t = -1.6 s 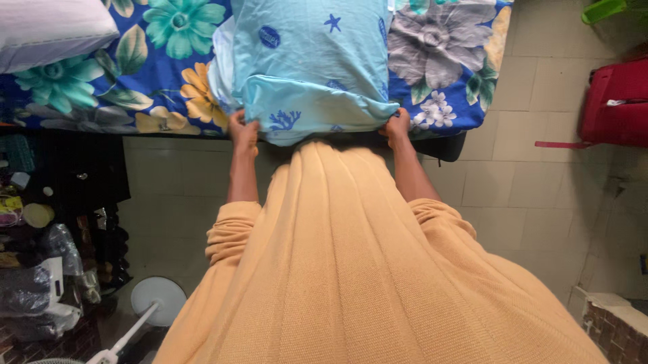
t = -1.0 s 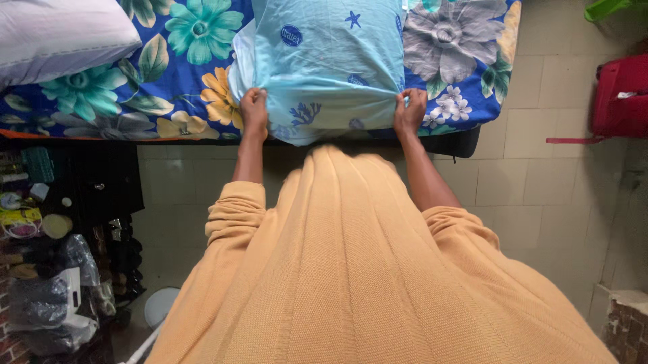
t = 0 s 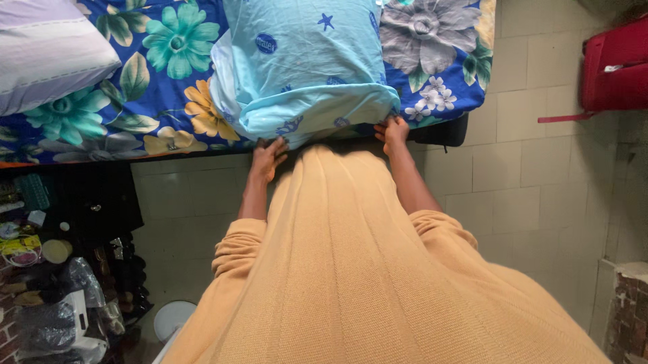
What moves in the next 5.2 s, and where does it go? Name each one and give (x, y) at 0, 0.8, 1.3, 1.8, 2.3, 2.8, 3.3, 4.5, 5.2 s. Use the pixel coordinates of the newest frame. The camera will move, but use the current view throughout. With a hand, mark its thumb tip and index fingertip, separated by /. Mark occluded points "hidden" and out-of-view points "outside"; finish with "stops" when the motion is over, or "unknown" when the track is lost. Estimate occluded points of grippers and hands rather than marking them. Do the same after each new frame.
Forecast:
light blue sea-print pillow: (307, 49) (309, 45) (308, 33) (304, 12) (306, 11) (310, 6) (232, 17) (163, 70) (169, 70)
left hand: (275, 136)/(274, 137) (255, 116)/(257, 121) (255, 106)/(248, 107) (281, 85)/(260, 82) (277, 81)/(272, 86) (268, 56)/(267, 50) (244, 77)/(231, 81) (153, 168)/(163, 165) (154, 172)/(156, 175)
right hand: (391, 113)/(387, 113) (399, 93)/(396, 96) (397, 80)/(397, 84) (378, 57)/(372, 66) (383, 48)/(375, 61) (402, 35)/(383, 40) (286, 100)/(264, 102) (258, 93)/(270, 92) (272, 123)/(280, 125)

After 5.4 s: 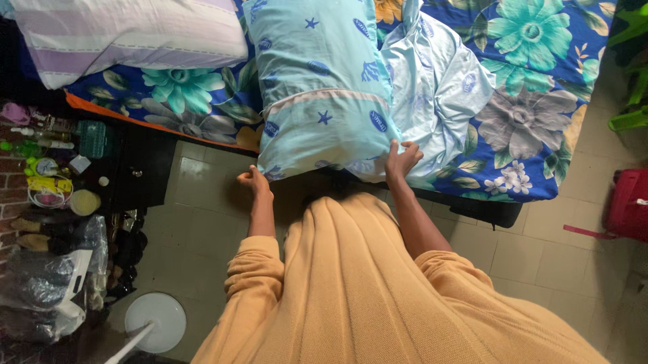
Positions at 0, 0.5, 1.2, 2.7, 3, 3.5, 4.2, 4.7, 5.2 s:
light blue sea-print pillow: (320, 79) (320, 81) (316, 85) (318, 53) (310, 38) (257, 26) outside outside outside
left hand: (252, 165)/(251, 172) (269, 164)/(266, 168) (269, 173)/(272, 181) (287, 110)/(272, 101) (273, 84)/(267, 84) (241, 74)/(245, 74) outside outside outside
right hand: (394, 142)/(404, 144) (363, 134)/(371, 130) (375, 134)/(397, 132) (371, 84)/(358, 93) (368, 77)/(354, 89) (324, 81)/(316, 85) (256, 7)/(248, 4) outside outside

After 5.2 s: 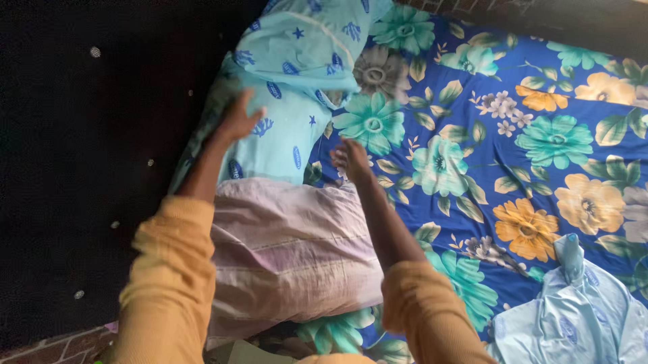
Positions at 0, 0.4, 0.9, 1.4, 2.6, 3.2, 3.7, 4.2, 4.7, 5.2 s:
purple and white striped pillow: (292, 255) (291, 250) (290, 246) (287, 248) (334, 233) (393, 259) (408, 264) (405, 268) (409, 269) (399, 272)
left hand: (265, 111)/(249, 89) (257, 210)/(254, 196) (232, 246)/(199, 246) (186, 292)/(180, 295) (314, 354)/(314, 361) outside outside/(351, 342) outside outside/(351, 355) outside
right hand: (344, 137)/(341, 140) (390, 248)/(392, 246) (386, 261)/(394, 267) (389, 272)/(390, 275) (401, 271)/(392, 273) (456, 259)/(448, 258) outside outside outside outside

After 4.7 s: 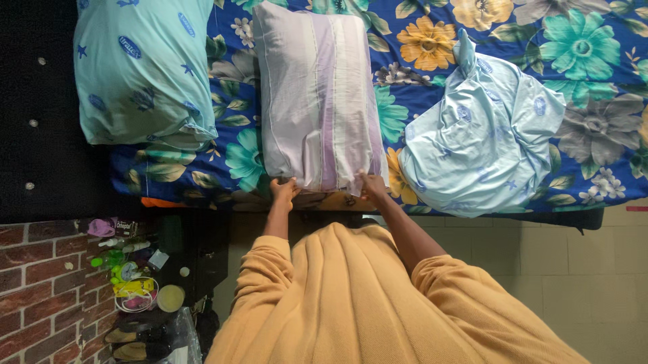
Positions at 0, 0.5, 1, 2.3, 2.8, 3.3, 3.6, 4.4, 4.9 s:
purple and white striped pillow: (320, 101) (314, 107) (315, 106) (322, 111) (325, 116) stops
left hand: (297, 175)/(278, 175) (276, 209)/(273, 208) (287, 220)/(283, 218) (280, 204)/(276, 214) (261, 190)/(261, 198) (284, 210)/(268, 194) (285, 207)/(265, 185) (255, 179)/(260, 171) (248, 171)/(252, 166)
right hand: (359, 169)/(357, 180) (367, 192)/(369, 198) (378, 181)/(380, 188) (396, 183)/(394, 185) (389, 181)/(388, 179) (400, 176)/(393, 175) (404, 170)/(398, 170) (388, 170)/(386, 165) (391, 174)/(387, 169)

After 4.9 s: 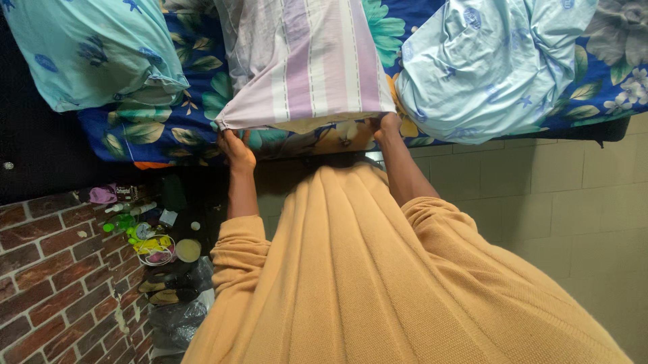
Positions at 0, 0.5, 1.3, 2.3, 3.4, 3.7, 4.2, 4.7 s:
purple and white striped pillow: (304, 49) (302, 58) (302, 65) (303, 73) (302, 72) (300, 68) (294, 61) (294, 59)
left hand: (222, 124)/(227, 117) (233, 139)/(234, 136) (261, 143)/(263, 141) (256, 146)/(260, 151) (271, 152)/(266, 148) (261, 153)/(245, 162) (245, 143)/(246, 144) (247, 130)/(253, 118)
right hand: (385, 107)/(380, 101) (383, 127)/(381, 125) (374, 134)/(374, 136) (376, 131)/(377, 130) (386, 119)/(379, 122) (376, 115)/(377, 113) (377, 101)/(373, 105) (366, 99)/(368, 99)

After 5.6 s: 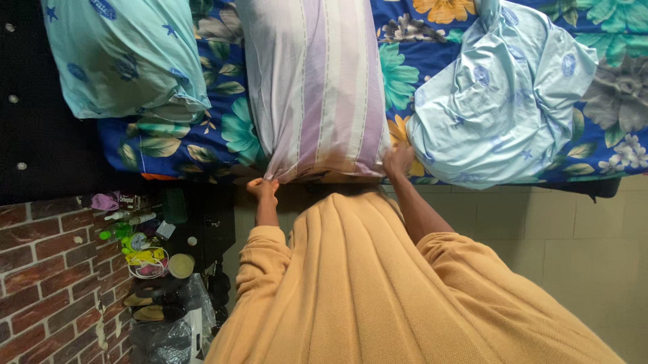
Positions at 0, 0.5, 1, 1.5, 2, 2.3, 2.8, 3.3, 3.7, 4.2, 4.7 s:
purple and white striped pillow: (316, 77) (312, 69) (297, 38) outside outside outside outside outside outside outside outside
left hand: (270, 173)/(259, 174) (288, 153)/(273, 150) (289, 102)/(275, 108) (254, 12)/(254, 20) (221, 55)/(226, 62) (223, 37)/(216, 43) (213, 50)/(219, 58) (213, 84)/(218, 92) (194, 22)/(158, 7) outside (200, 12)/(192, 10)
right hand: (386, 152)/(395, 147) (359, 131)/(363, 124) (337, 85)/(336, 74) outside (239, 55)/(242, 59) (272, 41)/(273, 51) (274, 40)/(272, 43) (272, 20)/(278, 32) outside outside (268, 1)/(283, 1)

